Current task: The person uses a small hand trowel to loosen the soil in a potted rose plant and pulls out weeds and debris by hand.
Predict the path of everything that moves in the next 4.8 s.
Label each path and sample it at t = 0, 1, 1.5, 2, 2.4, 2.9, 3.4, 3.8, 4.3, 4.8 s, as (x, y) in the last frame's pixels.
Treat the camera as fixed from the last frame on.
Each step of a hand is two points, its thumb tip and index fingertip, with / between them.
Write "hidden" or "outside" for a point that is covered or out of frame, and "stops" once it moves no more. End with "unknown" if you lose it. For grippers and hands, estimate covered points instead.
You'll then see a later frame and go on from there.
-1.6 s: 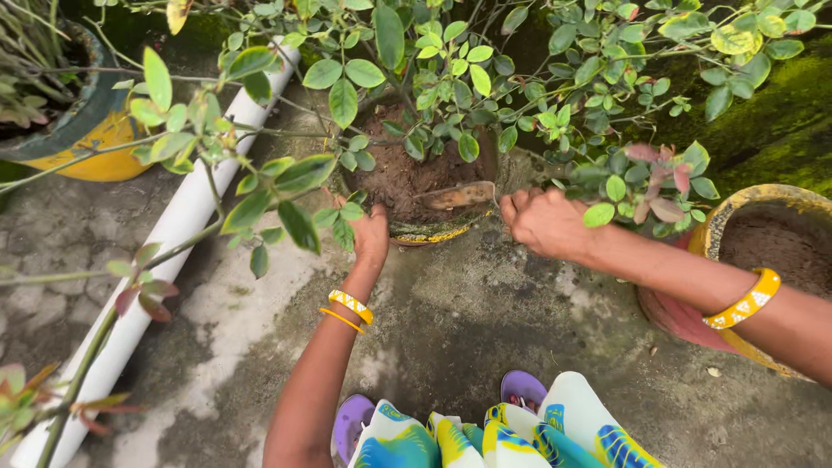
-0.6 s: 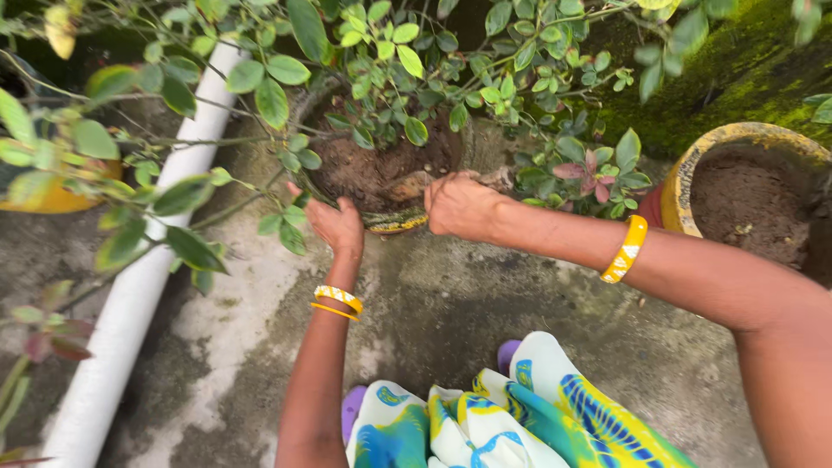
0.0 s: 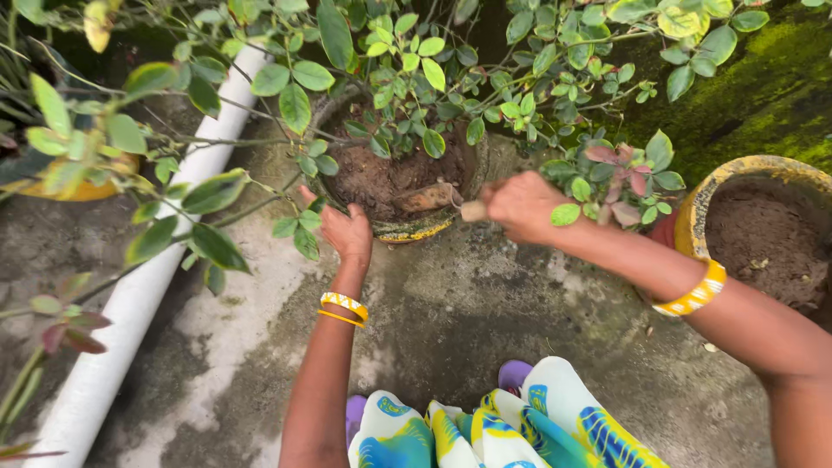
small hand trowel with wooden handle: (458, 203) (419, 213) (428, 209) (434, 196) (448, 196) (445, 194) (442, 194) (470, 193) (470, 192) (446, 191)
left hand: (351, 206)/(296, 188) (356, 206)/(325, 199) (357, 204)/(305, 185) (352, 205)/(298, 187) (356, 207)/(292, 193) stops
right hand: (519, 210)/(498, 199) (458, 184)/(456, 194) (421, 221)/(424, 217) (436, 206)/(441, 210) (473, 182)/(466, 191) (471, 177)/(461, 185) (462, 183)/(457, 189) (530, 160)/(518, 169) (504, 156)/(496, 170) (462, 167)/(457, 178)

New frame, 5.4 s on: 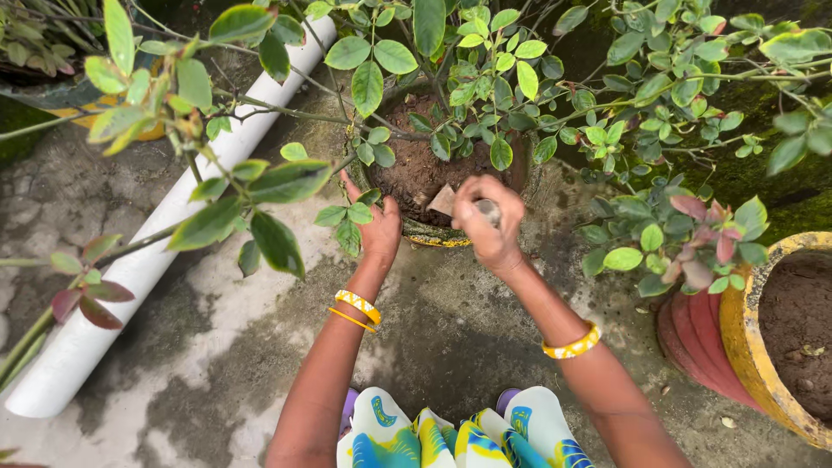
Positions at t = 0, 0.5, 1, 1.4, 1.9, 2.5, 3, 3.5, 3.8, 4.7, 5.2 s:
small hand trowel with wooden handle: (456, 205) (504, 206) (481, 210) (433, 205) (461, 201) (458, 204) (455, 198) (429, 193) (444, 207) (428, 197) (449, 209)
left hand: (386, 201)/(338, 173) (389, 200)/(349, 184) (389, 198)/(348, 181) (387, 195)/(344, 175) (388, 198)/(364, 179) (400, 202)/(388, 190) (389, 189)/(356, 175) (393, 188)/(332, 167) (396, 194)/(336, 173) (385, 194)/(375, 182) (374, 191)/(349, 177)
right hand: (469, 205)/(468, 209) (570, 211)/(551, 212) (532, 192)/(517, 200) (456, 182)/(454, 195) (498, 193)/(488, 200) (500, 211)/(488, 213) (503, 181)/(491, 188) (425, 180)/(425, 190) (489, 212)/(478, 210) (437, 193)/(433, 194) (481, 218)/(468, 220)

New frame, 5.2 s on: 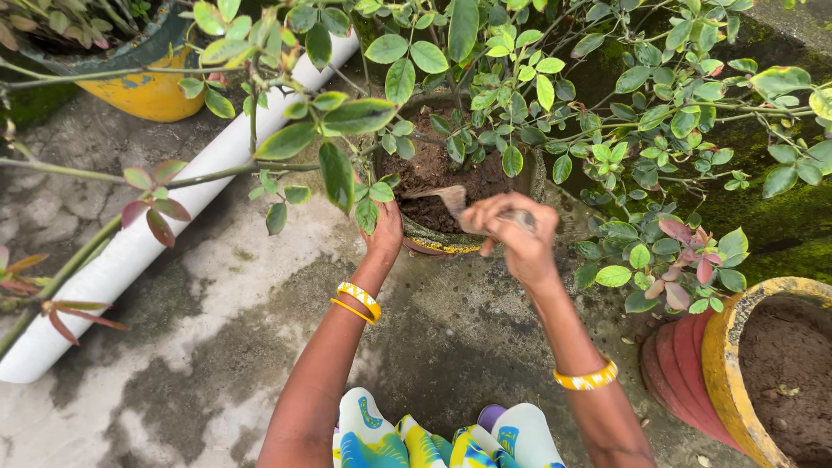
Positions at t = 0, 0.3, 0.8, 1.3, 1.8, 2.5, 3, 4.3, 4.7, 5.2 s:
small hand trowel with wooden handle: (464, 212) (443, 200) (473, 203) (431, 179) (446, 195) (435, 180) (453, 189) (424, 193) (390, 188) (395, 183)
left hand: (387, 193)/(365, 177) (391, 195)/(357, 172) (394, 193)/(358, 166) (397, 191)/(353, 168) (393, 202)/(379, 187) (396, 198)/(370, 179) (394, 198)/(366, 179) (396, 189)/(359, 162) stops
right hand: (494, 223)/(481, 224) (442, 216)/(445, 215) (490, 228)/(480, 222) (422, 201)/(427, 197) (454, 223)/(455, 218) (428, 204)/(430, 204) (466, 205)/(458, 211) (414, 241)/(426, 227) (380, 207)/(394, 196) (382, 200)/(403, 186)

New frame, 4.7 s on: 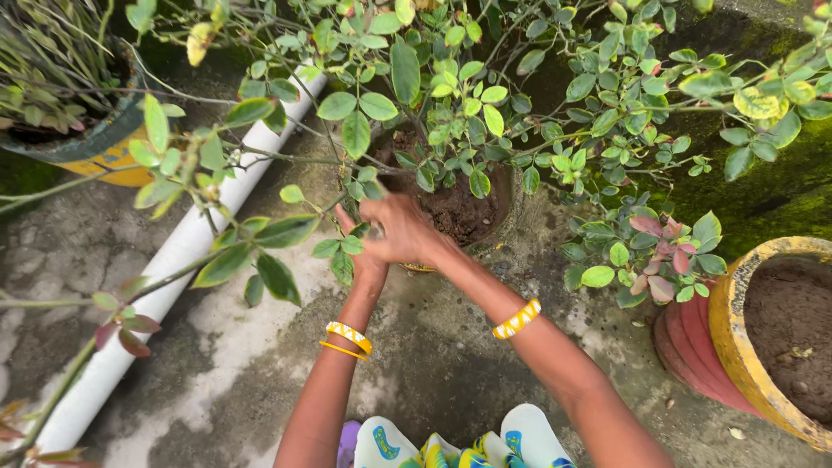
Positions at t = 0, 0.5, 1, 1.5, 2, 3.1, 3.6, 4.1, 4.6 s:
small hand trowel with wooden handle: (370, 224) (373, 219) (384, 209) (360, 239) (383, 215) (433, 213) (435, 213) (448, 235) (489, 236)
left hand: (387, 223)/(338, 202) (387, 223)/(340, 202) (384, 224)/(354, 206) (371, 226)/(349, 202) (395, 225)/(339, 200) stops
right hand: (364, 244)/(376, 231) (364, 238)/(382, 220) (370, 244)/(386, 227) (351, 278)/(358, 255) (368, 247)/(383, 238) (455, 217)/(443, 220) (465, 216)/(452, 224) (474, 227)/(461, 236) (534, 229)/(512, 240)

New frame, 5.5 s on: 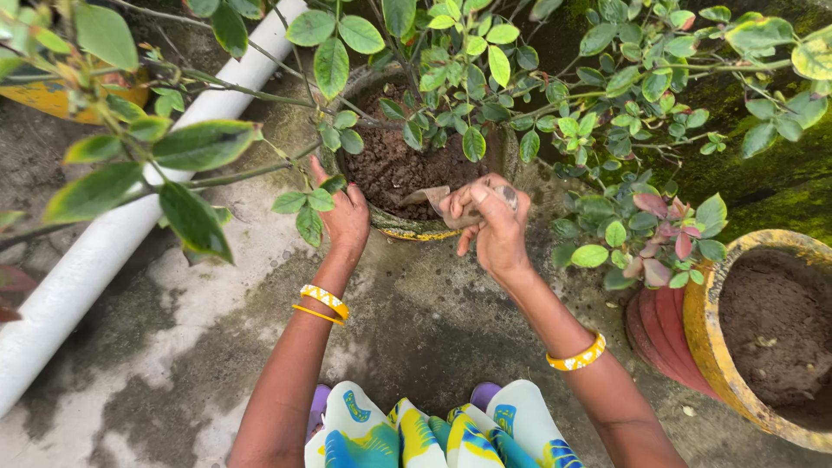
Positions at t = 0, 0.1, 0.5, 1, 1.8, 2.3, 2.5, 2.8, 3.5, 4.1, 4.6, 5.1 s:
small hand trowel with wooden handle: (446, 207) (455, 198) (468, 207) (447, 206) (488, 205) (479, 203) (520, 192) (483, 192) (489, 187) (506, 182) (538, 173) (529, 182)
right hand: (483, 184)/(465, 203) (513, 167)/(486, 190) (506, 193)/(486, 206) (471, 193)/(465, 202) (533, 196)/(528, 205) (510, 182)/(505, 191) (579, 193)/(573, 200) (499, 186)/(499, 193) (516, 196)/(513, 188) (565, 171)/(546, 191) (551, 184)/(548, 192) (572, 199)/(563, 205)

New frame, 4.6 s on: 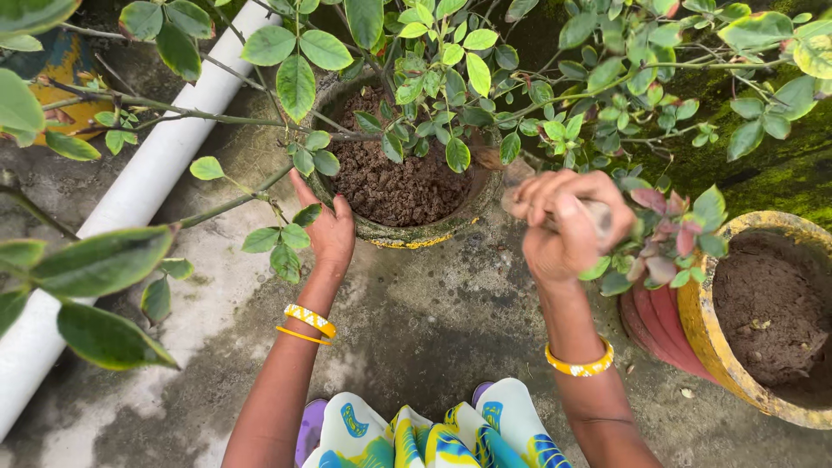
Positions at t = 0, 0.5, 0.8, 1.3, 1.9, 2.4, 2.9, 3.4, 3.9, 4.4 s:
small hand trowel with wooden handle: (520, 183) (512, 193) (491, 170) (492, 168) (509, 173) (507, 186) (496, 177) (517, 180) (518, 185) (505, 176)
right hand: (534, 194)/(532, 202) (557, 208)/(548, 214) (520, 171)/(510, 180) (518, 177)/(513, 184) (526, 182)/(522, 186) (542, 202)/(535, 204) (518, 184)/(510, 185) (533, 192)/(531, 193) (538, 204)/(536, 206) (527, 186)/(520, 188)

